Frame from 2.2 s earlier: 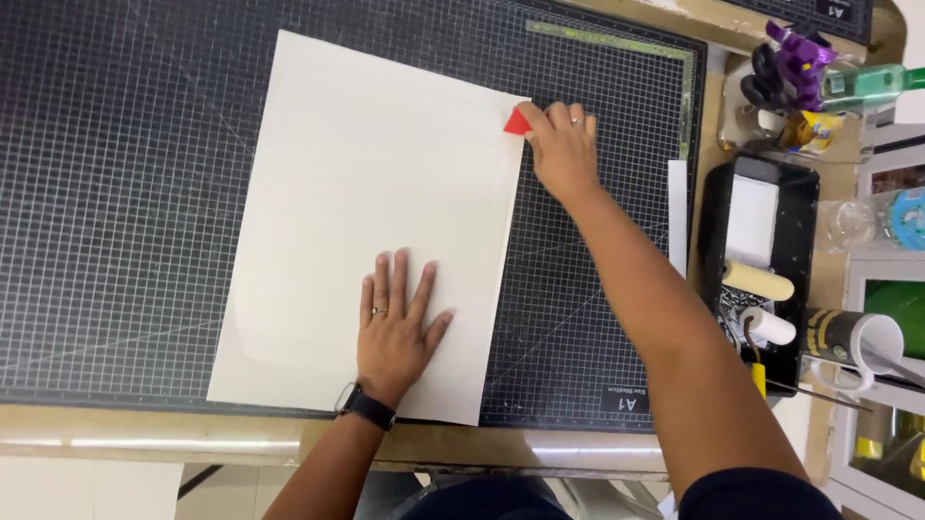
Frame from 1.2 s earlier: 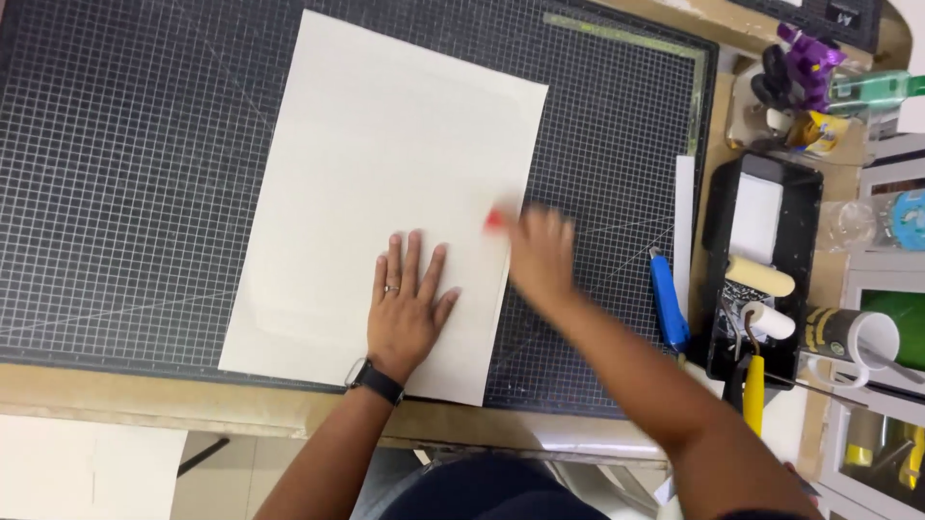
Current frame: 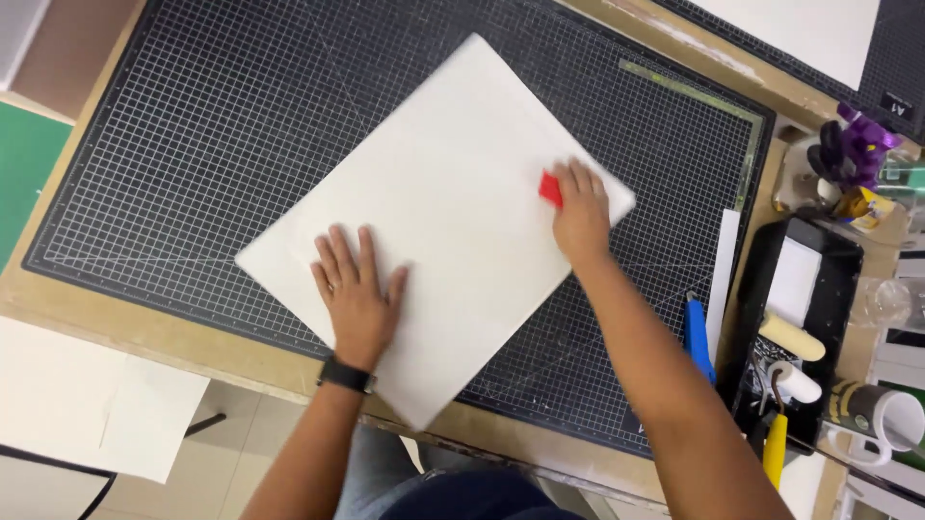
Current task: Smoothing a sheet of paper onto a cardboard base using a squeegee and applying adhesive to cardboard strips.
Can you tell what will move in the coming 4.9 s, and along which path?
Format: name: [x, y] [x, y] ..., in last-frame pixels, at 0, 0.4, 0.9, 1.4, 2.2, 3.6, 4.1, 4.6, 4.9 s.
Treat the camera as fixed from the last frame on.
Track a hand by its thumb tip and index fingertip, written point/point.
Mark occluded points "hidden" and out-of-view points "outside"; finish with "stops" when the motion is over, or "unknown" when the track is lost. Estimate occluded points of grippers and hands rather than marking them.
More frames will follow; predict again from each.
red plastic squeegee: [551, 188] [563, 300] [529, 184] [493, 156] [438, 149] [339, 146] [460, 178] [418, 160] [499, 158]
large white paper-covered board: [438, 231] [405, 269] stops
left hand: [405, 268]/[364, 228] [465, 239]/[441, 191] [482, 242]/[462, 198] [472, 246]/[473, 215] [451, 262]/[449, 230] [431, 262]/[423, 225] [426, 257]/[417, 221] [427, 285]/[424, 239] [424, 295]/[434, 249]
right hand: [562, 203]/[557, 165] [554, 318]/[565, 271] [546, 189]/[543, 182] [509, 162]/[506, 151] [453, 161]/[452, 144] [363, 159]/[351, 143] [471, 196]/[470, 160] [429, 181]/[429, 151] [500, 179]/[516, 153]

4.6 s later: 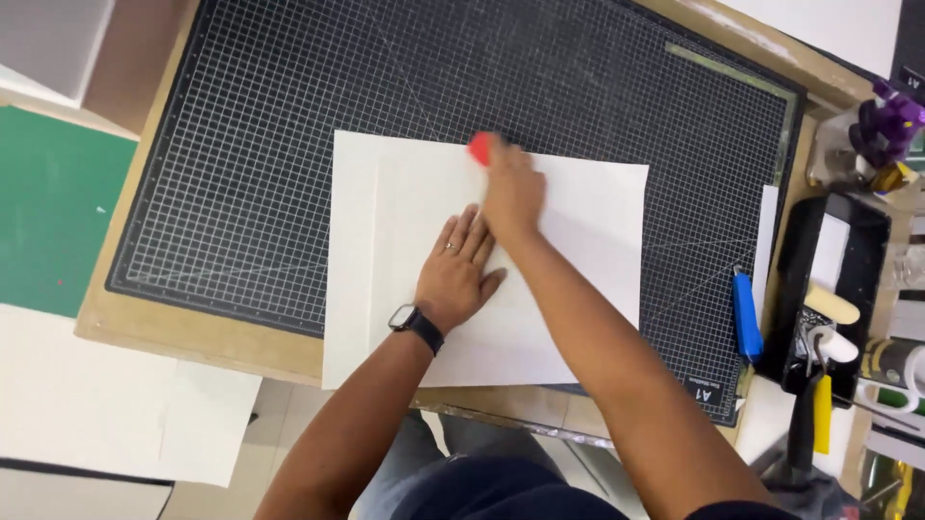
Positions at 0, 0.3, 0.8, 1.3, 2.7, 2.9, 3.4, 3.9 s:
red plastic squeegee: [481, 149] [558, 144] [408, 132] [612, 140] [591, 152] [566, 149] [499, 137] [424, 128]
left hand: [505, 274]/[495, 229] [505, 284]/[510, 238] [497, 288]/[504, 246] [507, 286]/[508, 239] [571, 227]/[555, 186] [570, 227]/[557, 186] [570, 227]/[554, 191] [560, 226]/[552, 215]
right hand: [493, 170]/[492, 139] [558, 165]/[576, 138] [423, 160]/[421, 126] [607, 159]/[630, 136] [601, 158]/[597, 146] [580, 155]/[570, 140] [521, 155]/[499, 119] [451, 134]/[421, 101]

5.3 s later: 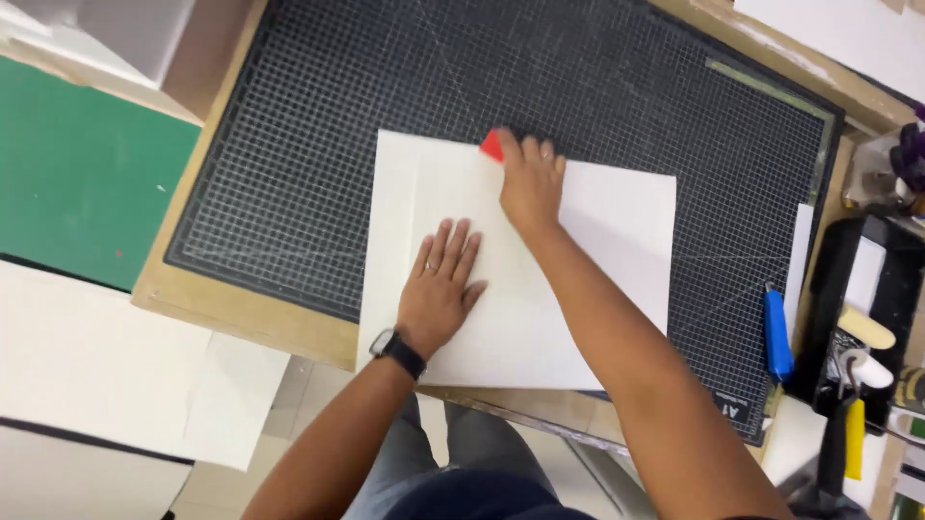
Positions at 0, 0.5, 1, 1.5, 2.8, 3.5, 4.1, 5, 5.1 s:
red plastic squeegee: [493, 144] [449, 147] [438, 165] [430, 143] [634, 291] [653, 196] [623, 173] [576, 176] [572, 177]
left hand: [486, 284]/[478, 235] [481, 287]/[474, 241] [481, 287]/[474, 242] [482, 286]/[472, 247] [592, 262]/[579, 212] [604, 258]/[592, 212] [601, 258]/[587, 212] [594, 257]/[582, 213] [592, 255]/[580, 213]
right hand: [514, 170]/[503, 134] [475, 159]/[454, 139] [463, 176]/[441, 158] [451, 176]/[436, 120] [648, 308]/[643, 296] [667, 206]/[664, 193] [636, 189]/[631, 172] [594, 187]/[585, 177] [590, 186]/[580, 175]

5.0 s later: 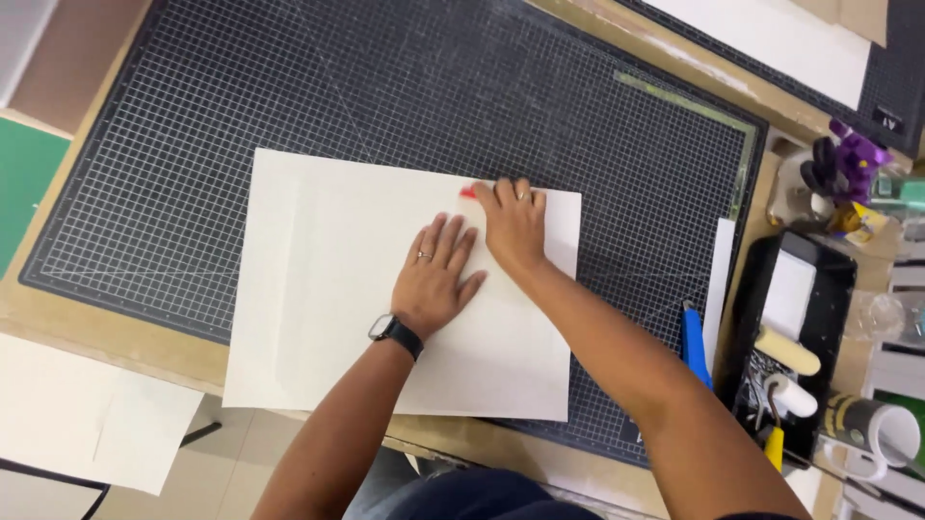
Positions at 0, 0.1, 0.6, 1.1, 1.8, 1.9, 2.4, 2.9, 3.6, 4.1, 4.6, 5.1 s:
red plastic squeegee: [468, 192] [462, 193] [452, 184] [416, 191] [353, 181] [351, 170] [330, 169] [340, 168] [479, 173] [539, 286] [501, 299] [602, 343]
large white paper-covered board: [406, 287] [406, 287] [406, 287] [406, 287] [406, 287] [406, 287] [406, 287] [406, 287] [406, 287] [406, 287] [406, 287] [423, 254]
left hand: [484, 276]/[473, 231] [482, 274]/[472, 231] [429, 277]/[417, 232] [410, 280]/[397, 236] [406, 290]/[397, 246] [406, 289]/[399, 247] [411, 289]/[402, 250] [406, 289]/[404, 248] [382, 296]/[375, 247] [419, 257]/[408, 210] [431, 266]/[432, 221] [443, 274]/[445, 229]
right hand: [487, 204]/[477, 193] [482, 202]/[471, 191] [476, 194]/[463, 179] [438, 200]/[426, 188] [371, 192]/[364, 176] [369, 179]/[360, 163] [354, 181]/[339, 161] [361, 186]/[345, 146] [488, 200]/[496, 162] [534, 303]/[551, 299] [501, 328]/[504, 318] [598, 353]/[626, 329]

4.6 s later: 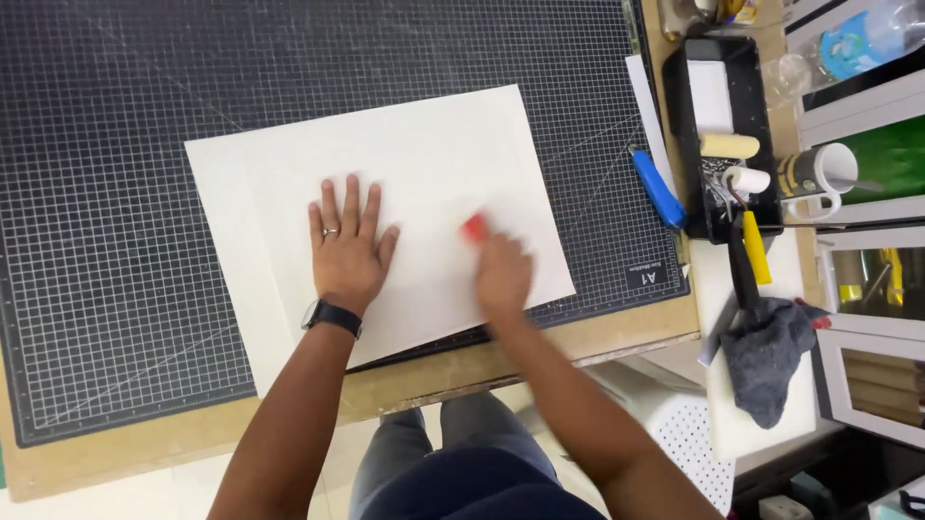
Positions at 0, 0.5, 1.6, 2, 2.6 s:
red plastic squeegee: [474, 228] [579, 219] [532, 267] [468, 254] [373, 282]
left hand: [397, 229]/[376, 188] [413, 231]/[392, 190] [491, 256]/[478, 214] [408, 294]/[392, 249] [305, 358]/[279, 311]
right hand: [488, 253]/[486, 244] [580, 229]/[593, 196] [549, 271]/[535, 261] [477, 273]/[475, 239] [391, 304]/[391, 285]

